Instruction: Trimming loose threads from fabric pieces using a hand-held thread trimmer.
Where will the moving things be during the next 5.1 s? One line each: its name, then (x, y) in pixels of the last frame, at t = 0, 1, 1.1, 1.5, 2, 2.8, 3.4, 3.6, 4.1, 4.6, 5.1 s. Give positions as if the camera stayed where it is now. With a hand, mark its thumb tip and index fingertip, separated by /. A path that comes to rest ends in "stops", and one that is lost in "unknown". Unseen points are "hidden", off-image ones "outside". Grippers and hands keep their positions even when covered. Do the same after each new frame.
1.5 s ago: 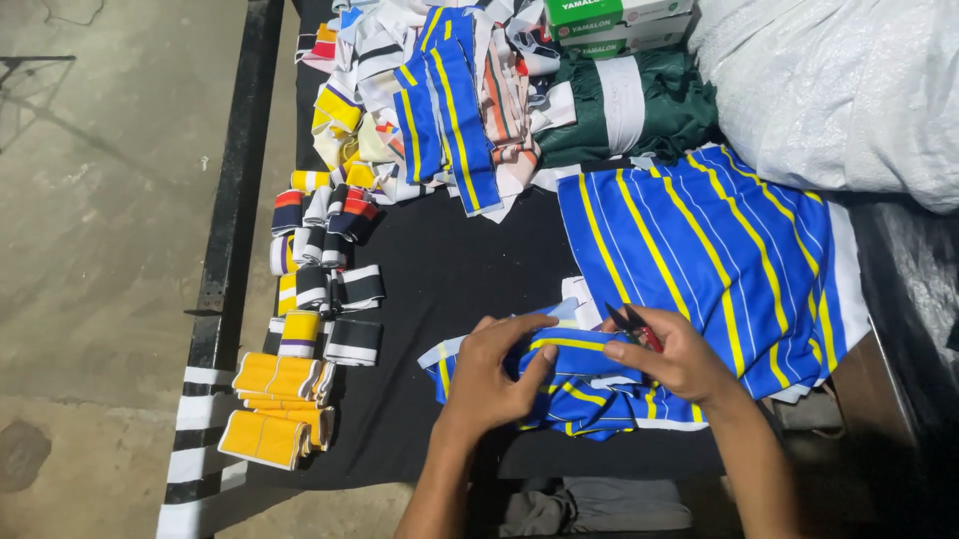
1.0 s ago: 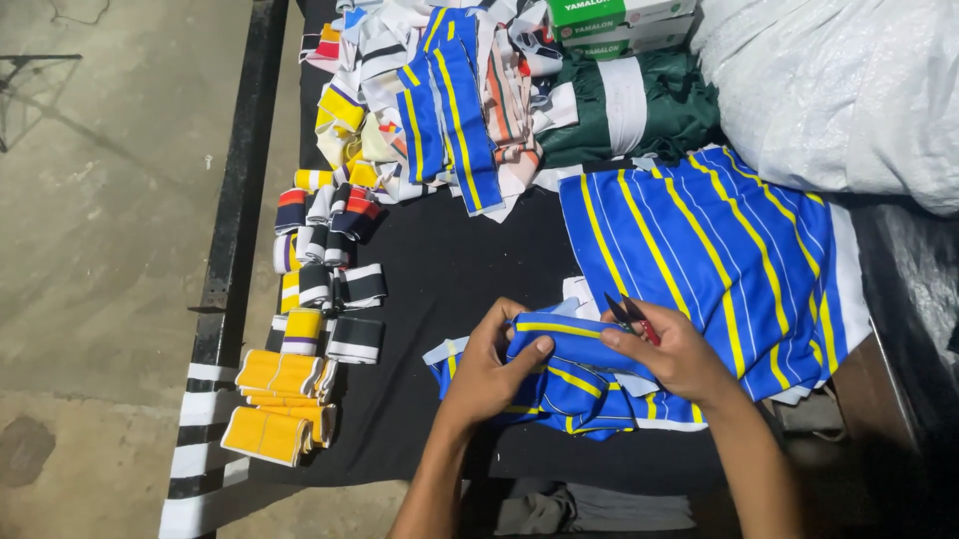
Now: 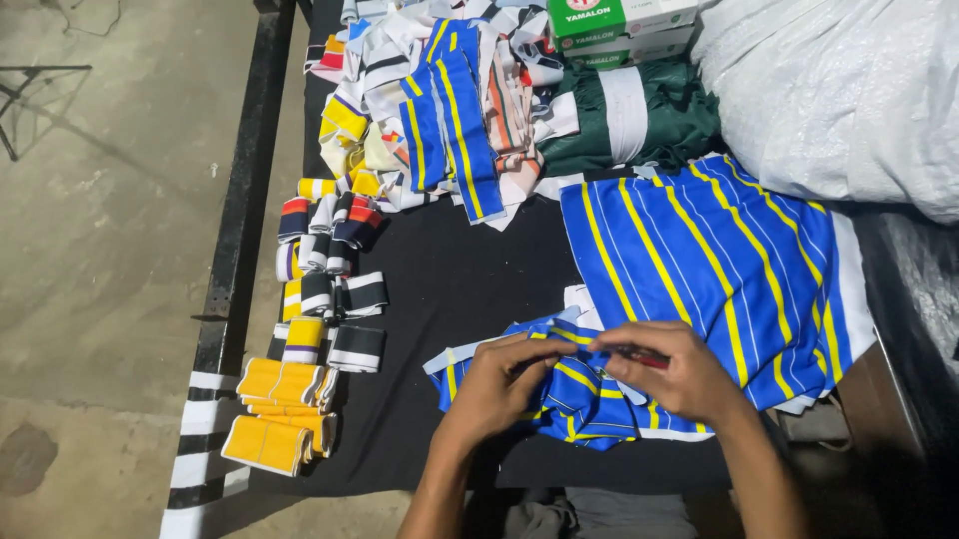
left hand: (552, 358)/(576, 348) (570, 365)/(575, 345) (570, 368)/(578, 342) (578, 374)/(583, 346) (579, 373)/(584, 347) (577, 381)/(589, 349) (576, 382)/(590, 348) (586, 383)/(594, 347) (581, 384)/(596, 346) (578, 383)/(593, 341) (568, 375)/(580, 364)
right hand: (609, 364)/(594, 349) (599, 372)/(587, 357) (597, 372)/(584, 359) (594, 372)/(589, 373) (592, 372)/(581, 370) (598, 367)/(573, 364) (601, 372)/(577, 375) (594, 376)/(620, 397) (595, 370)/(570, 373) (602, 367)/(572, 369) (590, 374)/(578, 360)

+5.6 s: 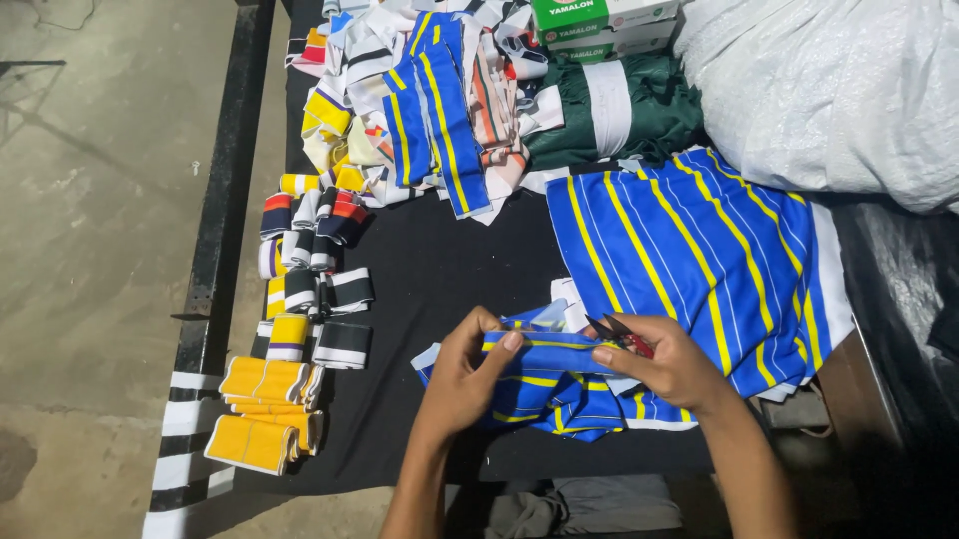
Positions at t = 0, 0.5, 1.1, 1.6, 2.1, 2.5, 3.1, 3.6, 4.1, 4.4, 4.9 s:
red and black thread trimmer: (620, 337) (617, 322) (615, 317) (618, 354) stops
left hand: (520, 335)/(502, 350) (526, 347)/(572, 337) (557, 359)/(559, 338) (552, 363)/(558, 334) (560, 368)/(568, 339) (564, 371)/(574, 342) stops
right hand: (593, 352)/(582, 352) (592, 330)/(574, 329) (608, 312)/(581, 315) (595, 358)/(575, 358) (590, 359)/(569, 360) (590, 361)/(566, 355) stops

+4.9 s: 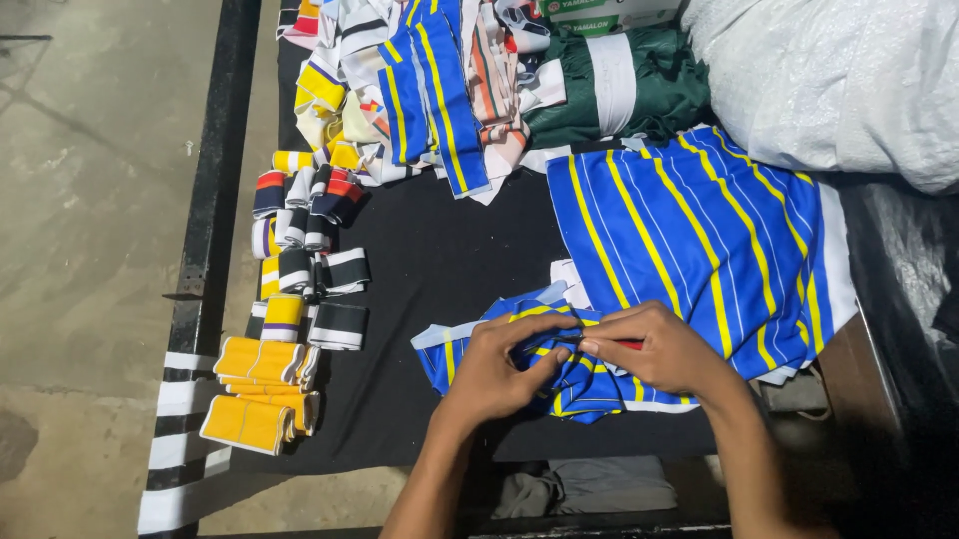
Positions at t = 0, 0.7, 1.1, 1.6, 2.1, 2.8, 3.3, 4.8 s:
red and black thread trimmer: (617, 343) (617, 311) (626, 324) (627, 313) (627, 309) (627, 304) (632, 297) (615, 340)
left hand: (564, 352)/(578, 320) (550, 342)/(548, 290) (548, 349)/(553, 324) (518, 327)/(506, 333) (536, 346)/(549, 332) (561, 366)/(568, 359) (558, 348)/(557, 330) (555, 347)/(564, 318)
right hand: (588, 340)/(560, 338) (605, 314)/(577, 302) (590, 339)/(569, 313) (584, 334)/(574, 317) (592, 323)/(581, 320) (587, 311)/(579, 314) (593, 301)/(583, 288) (585, 341)/(558, 333)

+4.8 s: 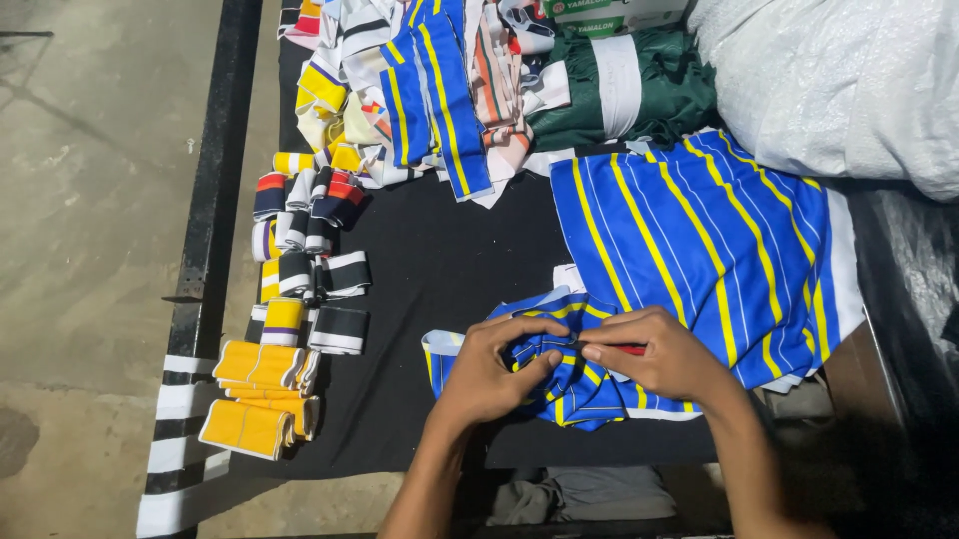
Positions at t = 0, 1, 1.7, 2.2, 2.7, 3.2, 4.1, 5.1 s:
left hand: (557, 355)/(566, 326) (555, 353)/(565, 324) (564, 355)/(573, 328) (561, 351)/(570, 322) (567, 358)/(577, 329) (568, 359)/(578, 330) (560, 356)/(571, 316) (530, 328)/(556, 343)
right hand: (587, 348)/(561, 340) (590, 344)/(561, 335) (586, 348)/(557, 340) (589, 346)/(561, 335) (587, 346)/(558, 340) (588, 348)/(561, 340) (594, 346)/(568, 339) (578, 354)/(575, 353)

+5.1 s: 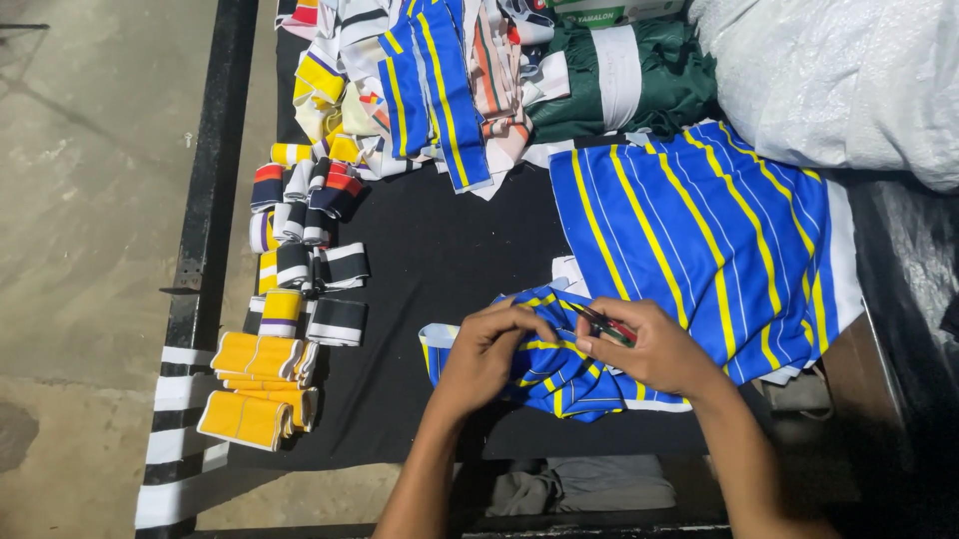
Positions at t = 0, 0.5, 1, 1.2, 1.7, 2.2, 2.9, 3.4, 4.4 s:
red and black thread trimmer: (605, 325) (608, 328) (614, 338) (614, 339) (614, 345) stops
left hand: (528, 319)/(555, 334) (555, 342)/(557, 330) (552, 337)/(550, 319) (553, 342)/(554, 321) (558, 353)/(563, 326) (558, 351)/(564, 327) (559, 352)/(566, 324) (565, 354)/(573, 328) (565, 356)/(575, 329)

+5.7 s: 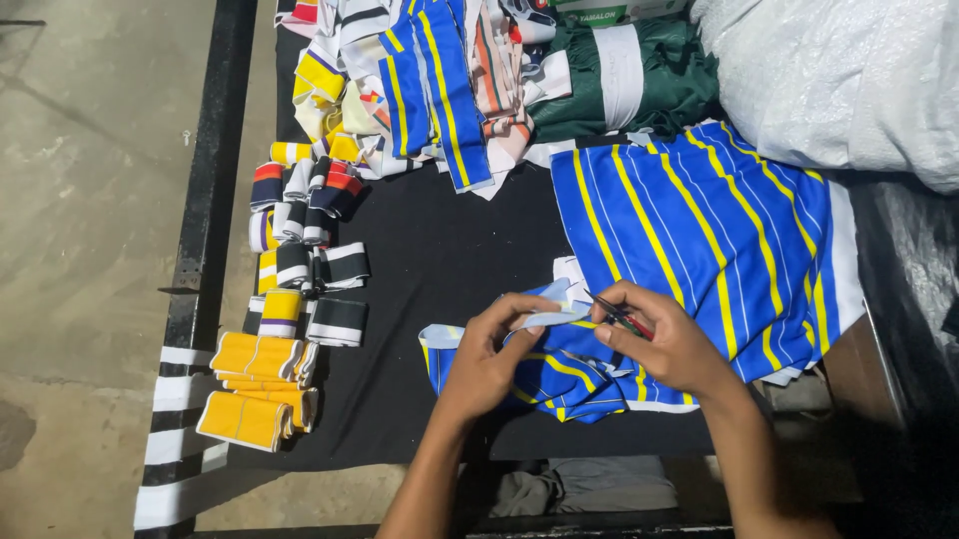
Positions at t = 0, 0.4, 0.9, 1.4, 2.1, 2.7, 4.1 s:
red and black thread trimmer: (622, 317) (624, 315) (620, 324) (611, 342) stops
left hand: (540, 326)/(559, 305) (548, 350)/(569, 343) (548, 339)/(555, 313) (556, 346)/(563, 317) (553, 345)/(563, 313) (560, 353)/(569, 320) (563, 355)/(572, 317)
right hand: (594, 332)/(589, 321) (598, 324)/(589, 314) (603, 331)/(578, 334) (591, 343)/(565, 340) stops

